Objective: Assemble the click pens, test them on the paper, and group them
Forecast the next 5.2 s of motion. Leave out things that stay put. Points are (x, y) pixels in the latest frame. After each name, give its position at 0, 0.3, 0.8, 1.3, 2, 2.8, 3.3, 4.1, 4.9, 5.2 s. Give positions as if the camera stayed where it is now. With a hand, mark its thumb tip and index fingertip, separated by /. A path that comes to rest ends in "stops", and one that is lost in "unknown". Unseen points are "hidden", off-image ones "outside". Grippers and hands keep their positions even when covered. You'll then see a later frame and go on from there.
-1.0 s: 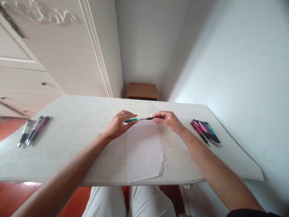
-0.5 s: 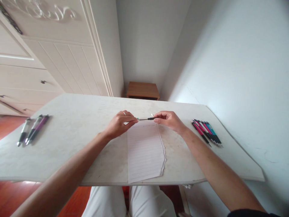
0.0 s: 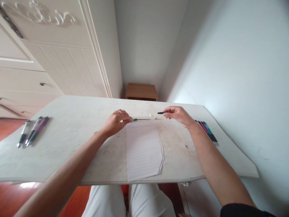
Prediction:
black pen grip section: (162, 113) (160, 118) (161, 120) hidden hidden hidden hidden hidden (160, 119) (160, 119)
left hand: (132, 120)/(134, 121) (132, 122)/(132, 122) (132, 123)/(132, 123) (133, 123)/(134, 123) (134, 122)/(136, 123) (134, 120)/(135, 122) (132, 119)/(132, 121) (129, 119)/(131, 116) (124, 120)/(128, 116) (125, 121)/(128, 117)
right hand: (163, 115)/(162, 113) (161, 121)/(161, 118) (162, 123)/(161, 119) (158, 118)/(158, 119) (156, 115)/(154, 115) (147, 121)/(145, 122) (152, 119)/(151, 119) (152, 116)/(149, 117) (160, 110)/(159, 112) (159, 111)/(158, 113)

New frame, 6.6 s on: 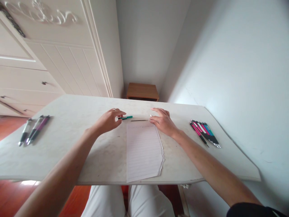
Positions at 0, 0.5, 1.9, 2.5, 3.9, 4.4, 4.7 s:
left hand: (121, 119)/(127, 115) (130, 122)/(132, 120) (129, 121)/(131, 122) (131, 120)/(130, 121) (134, 120)/(134, 124) (133, 119)/(134, 121) (134, 119)/(135, 121)
right hand: (151, 121)/(149, 120) (151, 118)/(150, 118) (151, 122)/(150, 123) (153, 123)/(151, 123) (156, 115)/(155, 116) (156, 116)/(155, 116) (155, 117)/(155, 117)

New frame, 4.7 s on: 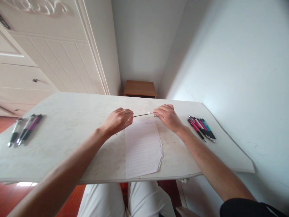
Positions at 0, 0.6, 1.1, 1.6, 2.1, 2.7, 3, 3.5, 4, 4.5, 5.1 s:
black pen grip section: hidden hidden hidden hidden (160, 116) (159, 116) (161, 114) (158, 113) (157, 114) (149, 120) (149, 118)
thin ink refill: (141, 115) (141, 116) (142, 117) (143, 118) (143, 117) (142, 115) (141, 115) (142, 116) (143, 117) (141, 121) (141, 119)
left hand: (132, 116)/(133, 119) (132, 117)/(133, 119) (133, 118)/(134, 120) (135, 120)/(136, 121) (134, 118)/(135, 121) (132, 118)/(134, 120) (133, 118)/(134, 120) (133, 118)/(135, 121) (134, 119)/(135, 121) (138, 122)/(139, 124) (138, 122)/(142, 115)
right hand: (154, 114)/(153, 114) (154, 113)/(153, 115) (152, 115)/(152, 118) (151, 118)/(148, 117) (153, 118)/(152, 105) (160, 119)/(160, 116) (162, 115)/(162, 115) (158, 115)/(157, 114) (158, 116)/(157, 115) (149, 122)/(147, 120) (148, 120)/(146, 116)

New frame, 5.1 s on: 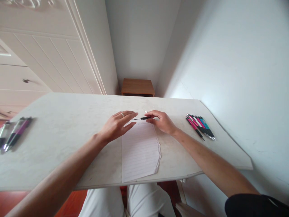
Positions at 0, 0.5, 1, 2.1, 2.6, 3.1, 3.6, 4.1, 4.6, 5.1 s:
green pen barrel: hidden (121, 123) (120, 123) (117, 108) (121, 112) (123, 117) (124, 118) (123, 118) (123, 110) (115, 111)
black pen grip section: (146, 118) (162, 107) (161, 111) hidden (158, 112) (158, 112) (158, 112) (158, 112) (158, 112) (161, 112)
thin ink refill: (138, 119) (154, 107) (153, 112) hidden hidden hidden hidden hidden (152, 112) (154, 112)
small white click piece: (146, 112) (146, 112) (146, 112) hidden (134, 113) (133, 114) (131, 116) (130, 117) hidden hidden
left hand: (135, 123)/(139, 115) (126, 122)/(128, 112) (123, 122)/(126, 116) (119, 109)/(121, 104) (123, 112)/(126, 107) (129, 117)/(130, 109) (130, 118)/(131, 111) (131, 118)/(131, 111) (124, 110)/(124, 103) (117, 104)/(117, 100)
right hand: (146, 120)/(143, 116) (161, 110)/(160, 107) (162, 113)/(159, 111) (145, 111)/(144, 113) (135, 113)/(133, 112) (135, 115)/(133, 113) (133, 117)/(131, 118) (132, 118)/(129, 118) (158, 101)/(155, 99) (165, 114)/(163, 111)

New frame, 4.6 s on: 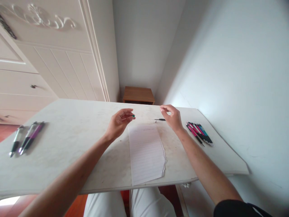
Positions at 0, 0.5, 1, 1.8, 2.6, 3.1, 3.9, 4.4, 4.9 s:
green pen barrel: (132, 117) (125, 118) (129, 117) (130, 123) (131, 124) (132, 125) (132, 125) (133, 123) (136, 120)
black pen grip section: (163, 119) (164, 119) (164, 115) (152, 119) (150, 120) (146, 123) (144, 123) (145, 123) (147, 120)
thin ink refill: (157, 119) (157, 119) (156, 115) (144, 120) (142, 122) (139, 124) hidden hidden hidden
left hand: (134, 117)/(132, 111) (128, 111)/(127, 108) (134, 117)/(131, 112) (136, 123)/(136, 117) (135, 124)/(136, 119) (135, 125)/(138, 120) (137, 125)/(138, 120) (138, 124)/(136, 118) (135, 116)/(136, 121)
right hand: (162, 110)/(159, 108) (167, 121)/(165, 119) (166, 117)/(165, 117) (156, 118)/(154, 119) (154, 120)/(153, 120) (150, 123)/(149, 123) (147, 125)/(145, 124) (147, 124)/(146, 123) (149, 122)/(148, 121)

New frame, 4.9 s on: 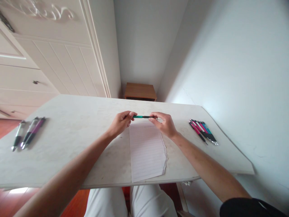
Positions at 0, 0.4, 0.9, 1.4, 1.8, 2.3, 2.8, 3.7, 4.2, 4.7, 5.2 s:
left hand: (135, 112)/(137, 118) (137, 118)/(135, 111) (133, 111)/(133, 113) (134, 115)/(133, 111) (131, 109)/(133, 115) (135, 118)/(133, 116) (133, 110)/(134, 115) (136, 115)/(136, 116) (130, 107)/(132, 113) (135, 117)/(132, 112) (135, 115)/(134, 117)

